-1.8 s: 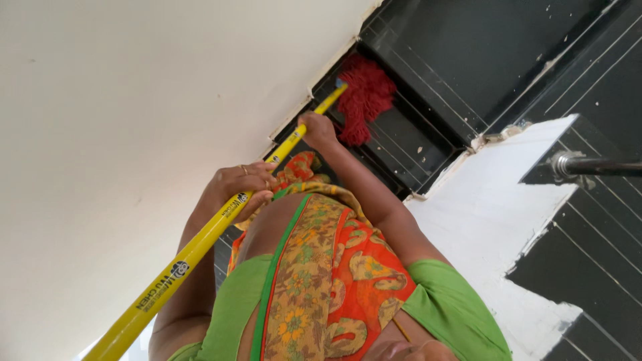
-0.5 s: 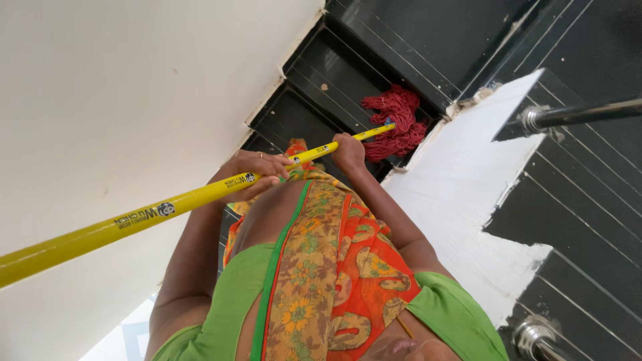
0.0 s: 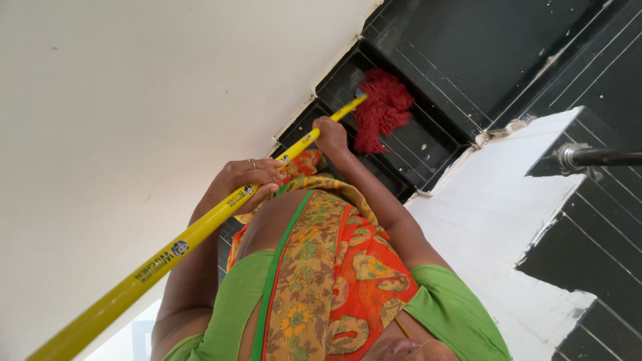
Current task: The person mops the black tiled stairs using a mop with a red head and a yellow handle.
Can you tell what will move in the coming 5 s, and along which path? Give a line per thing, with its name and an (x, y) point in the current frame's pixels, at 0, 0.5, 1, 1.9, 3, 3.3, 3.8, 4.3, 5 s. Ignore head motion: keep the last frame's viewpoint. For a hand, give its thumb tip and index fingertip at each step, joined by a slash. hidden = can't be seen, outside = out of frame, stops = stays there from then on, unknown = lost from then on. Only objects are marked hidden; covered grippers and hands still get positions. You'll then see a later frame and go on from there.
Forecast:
mop with red head and yellow handle: (296, 149) (280, 148) (330, 158) (297, 148) (321, 179) (336, 180) (299, 155) (252, 139) (308, 158)
left hand: (277, 187)/(274, 185) (265, 201)/(252, 193) (302, 184)/(300, 183) (284, 195)/(277, 188) (297, 220)/(288, 214) (305, 206)/(303, 207) (266, 191)/(266, 189) (229, 186)/(224, 181) (284, 194)/(276, 194)
right hand: (314, 130)/(316, 131) (298, 132)/(297, 132) (355, 149)/(352, 147) (312, 129)/(314, 129) (343, 171)/(340, 168) (358, 173)/(357, 172) (321, 141)/(322, 141) (274, 119)/(274, 117) (331, 145)/(328, 143)

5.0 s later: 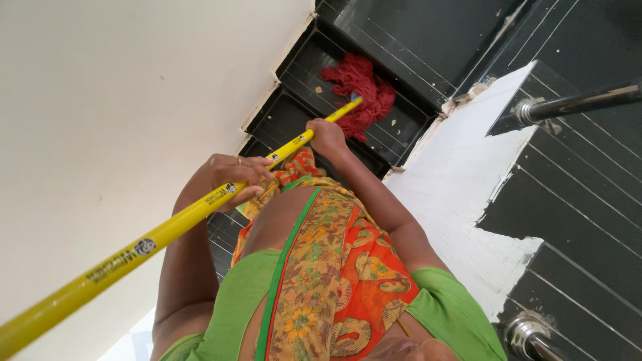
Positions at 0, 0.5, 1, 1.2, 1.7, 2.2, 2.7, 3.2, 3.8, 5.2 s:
mop with red head and yellow handle: (289, 148) (306, 155) (241, 127) (220, 122) (208, 137) (262, 160) (300, 160) (244, 128) (222, 125) (236, 138)
left hand: (264, 188)/(257, 188) (270, 187)/(273, 183) (199, 168)/(194, 169) (179, 168)/(174, 168) (172, 197)/(158, 189) (221, 203)/(214, 197) (263, 193)/(257, 190) (203, 165)/(198, 164) (188, 171)/(182, 170) (192, 179)/(185, 179)
right hand: (313, 133)/(309, 131) (331, 146)/(332, 146) (270, 112)/(271, 112) (247, 103)/(249, 102) (236, 122)/(235, 121) (289, 151)/(289, 148) (328, 153)/(323, 151) (274, 113)/(274, 113) (251, 106)/(252, 105) (268, 122)/(267, 122)

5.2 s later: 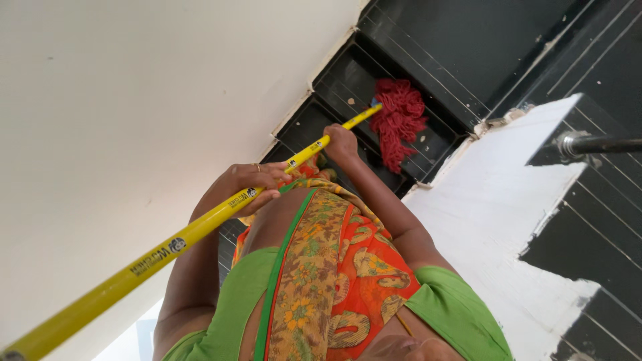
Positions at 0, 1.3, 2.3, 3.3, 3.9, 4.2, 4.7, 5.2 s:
mop with red head and yellow handle: (306, 153) (337, 156) (253, 130) (325, 154) (271, 122) (276, 120) (350, 130) (337, 122)
left hand: (279, 193)/(273, 192) (304, 181)/(303, 180) (219, 159)/(223, 159) (289, 163)/(290, 169) (255, 158)/(252, 152) (258, 155)/(257, 150) (320, 139)/(321, 142) (304, 141)/(306, 139)
right hand: (326, 138)/(326, 138) (363, 153)/(360, 149) (274, 117)/(272, 114) (347, 152)/(347, 151) (287, 110)/(287, 108) (293, 107)/(293, 106) (372, 127)/(371, 126) (357, 115)/(359, 116)

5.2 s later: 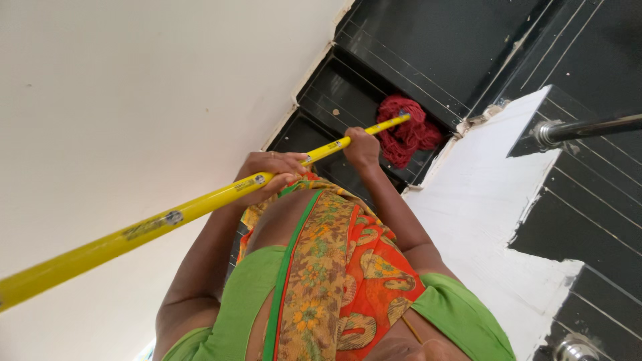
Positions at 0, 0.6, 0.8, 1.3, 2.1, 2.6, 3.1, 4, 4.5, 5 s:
mop with red head and yellow handle: (326, 150) (283, 133) (300, 139) (352, 167) (292, 163) (273, 157) (329, 172) (268, 157) (292, 165) (329, 180)
left hand: (294, 177)/(295, 175) (261, 177)/(258, 175) (278, 180)/(275, 179) (320, 186)/(320, 187) (262, 200)/(262, 198) (249, 196)/(245, 192) (297, 181)/(297, 182) (247, 203)/(243, 194) (270, 211)/(263, 204) (297, 202)/(299, 202)
right hand: (346, 139)/(349, 139) (300, 115)/(302, 110) (318, 122)/(318, 120) (374, 162)/(373, 159) (313, 153)/(313, 147) (295, 139)/(290, 136) (354, 169)/(352, 167) (286, 141)/(286, 139) (312, 153)/(309, 149) (349, 174)/(348, 173)

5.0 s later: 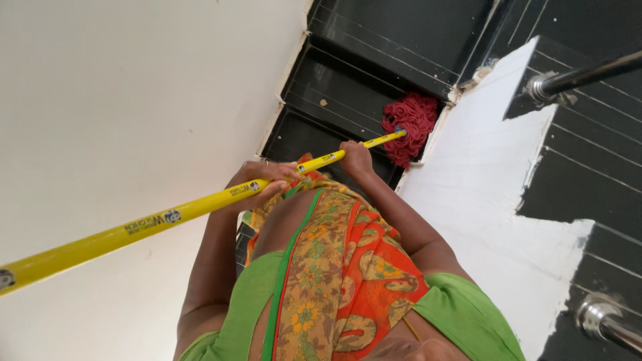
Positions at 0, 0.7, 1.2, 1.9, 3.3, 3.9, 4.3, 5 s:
mop with red head and yellow handle: (321, 161) (244, 156) (280, 158) (299, 165) (326, 164) (265, 156) (249, 153) (320, 164)
left hand: (287, 185)/(289, 184) (222, 203)/(216, 194) (261, 206)/(253, 203) (265, 198)/(265, 195) (293, 191)/(295, 191) (239, 203)/(237, 194) (234, 207)/(227, 204) (288, 195)/(288, 194)
right hand: (344, 153)/(342, 153) (263, 136)/(263, 134) (299, 142)/(297, 138) (322, 153)/(322, 153) (351, 157)/(347, 153) (285, 138)/(283, 136) (266, 131)/(265, 130) (344, 153)/(340, 151)

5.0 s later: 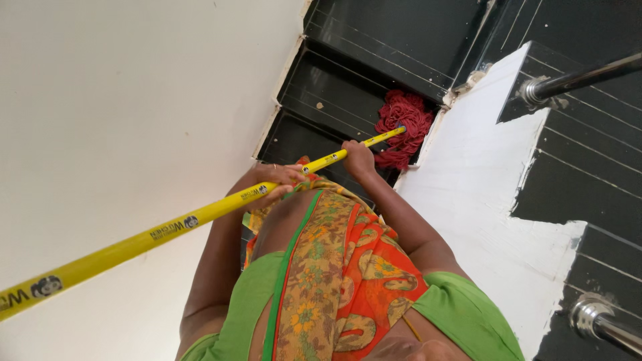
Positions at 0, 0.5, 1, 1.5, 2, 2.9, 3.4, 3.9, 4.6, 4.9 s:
mop with red head and yellow handle: (324, 161) (271, 155) (242, 150) (299, 154) (312, 139) (271, 150) (307, 140) (256, 146) (303, 157) (311, 156)
left hand: (293, 189)/(294, 188) (242, 199)/(241, 198) (218, 198)/(211, 195) (272, 194)/(266, 192) (285, 148)/(285, 143) (290, 125)/(291, 125) (339, 138)/(341, 138) (279, 134)/(280, 134) (339, 147)/(339, 146) (345, 151)/(344, 149)
right hand: (347, 152)/(343, 150) (294, 141)/(292, 139) (265, 129)/(259, 127) (323, 144)/(318, 139) (339, 135)/(336, 133) (293, 126)/(294, 118) (349, 137)/(351, 133) (287, 120)/(288, 116) (349, 134)/(350, 130) (353, 136)/(355, 130)

